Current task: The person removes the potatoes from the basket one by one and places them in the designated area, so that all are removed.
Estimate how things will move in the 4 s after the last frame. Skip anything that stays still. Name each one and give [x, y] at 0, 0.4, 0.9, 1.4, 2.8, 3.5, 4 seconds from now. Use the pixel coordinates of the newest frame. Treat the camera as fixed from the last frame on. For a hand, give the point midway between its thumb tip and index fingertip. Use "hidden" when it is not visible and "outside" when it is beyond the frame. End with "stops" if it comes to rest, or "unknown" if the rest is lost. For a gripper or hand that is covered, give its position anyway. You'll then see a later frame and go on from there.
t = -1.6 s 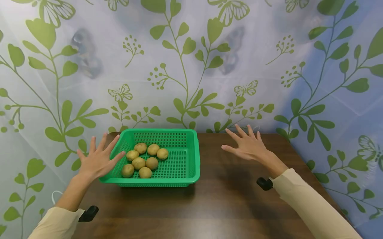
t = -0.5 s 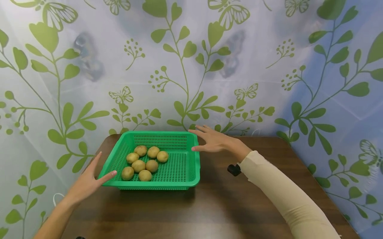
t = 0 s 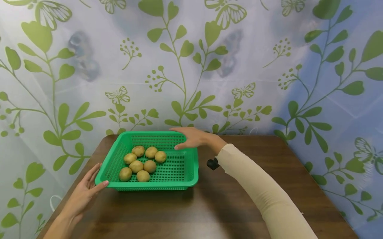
small yellow potato: [160, 157] [160, 157] [160, 157] [160, 157] [170, 148] [188, 142] [202, 141]
right hand: [173, 139] [161, 141] [156, 148] [158, 154] [170, 150] [188, 143] [202, 142]

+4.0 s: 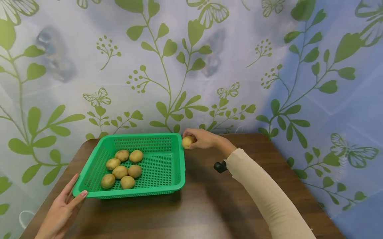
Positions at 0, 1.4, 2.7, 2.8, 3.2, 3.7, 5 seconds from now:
small yellow potato: [188, 142] [202, 155] stops
right hand: [188, 143] [203, 155] [204, 151] [204, 150] [201, 149] [192, 145] [158, 149]

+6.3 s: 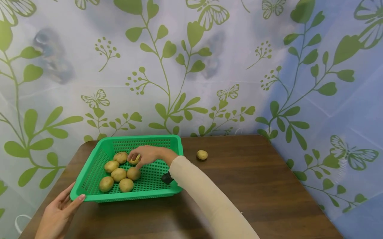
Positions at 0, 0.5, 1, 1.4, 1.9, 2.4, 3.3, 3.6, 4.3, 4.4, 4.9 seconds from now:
brownish round potato: [133, 174] [133, 174] [133, 175] [135, 174] [139, 169] [145, 164] [164, 154] [168, 152] [181, 148] [184, 147] [194, 146]
right hand: [134, 166] [132, 171] [132, 176] [134, 174] [137, 170] [145, 165] [164, 155] [168, 152] [183, 148] [185, 148] [195, 146]

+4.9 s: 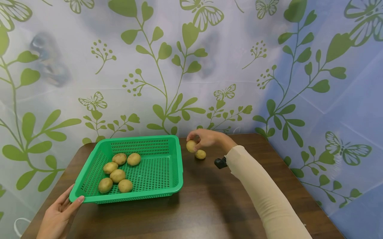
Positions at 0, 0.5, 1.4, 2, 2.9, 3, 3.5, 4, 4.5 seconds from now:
brownish round potato: [191, 146] [202, 148] [212, 154] stops
right hand: [193, 146] [204, 148] [215, 153] [215, 153] [216, 149] [215, 149] [208, 147] [199, 147] [189, 148]

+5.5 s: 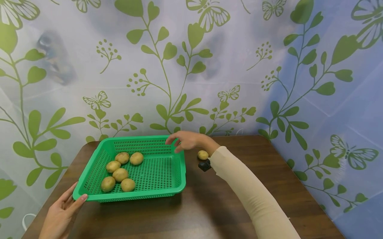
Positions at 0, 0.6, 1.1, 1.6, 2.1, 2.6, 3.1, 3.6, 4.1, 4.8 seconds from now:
oval yellow potato: [128, 185] [128, 185] [128, 185] [128, 185] [128, 185] [131, 184] [139, 180] [143, 172] [146, 168] [154, 163]
right hand: [172, 149] [157, 154] [145, 162] [134, 174] [127, 183] [129, 188] [138, 185] [142, 176] [145, 172] [153, 167]

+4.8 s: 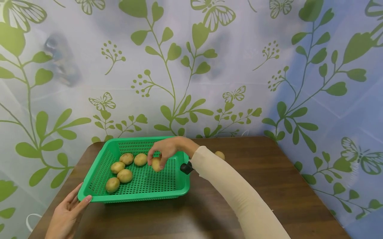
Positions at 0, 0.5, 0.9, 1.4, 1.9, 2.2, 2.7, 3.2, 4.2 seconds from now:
oval yellow potato: [157, 164] [165, 161] [171, 158] [182, 154] [195, 151] [203, 150] [215, 151] [223, 152] [231, 158]
right hand: [157, 168] [165, 166] [171, 161] [182, 158] [196, 153] [203, 152] [215, 153] [223, 153] [232, 159]

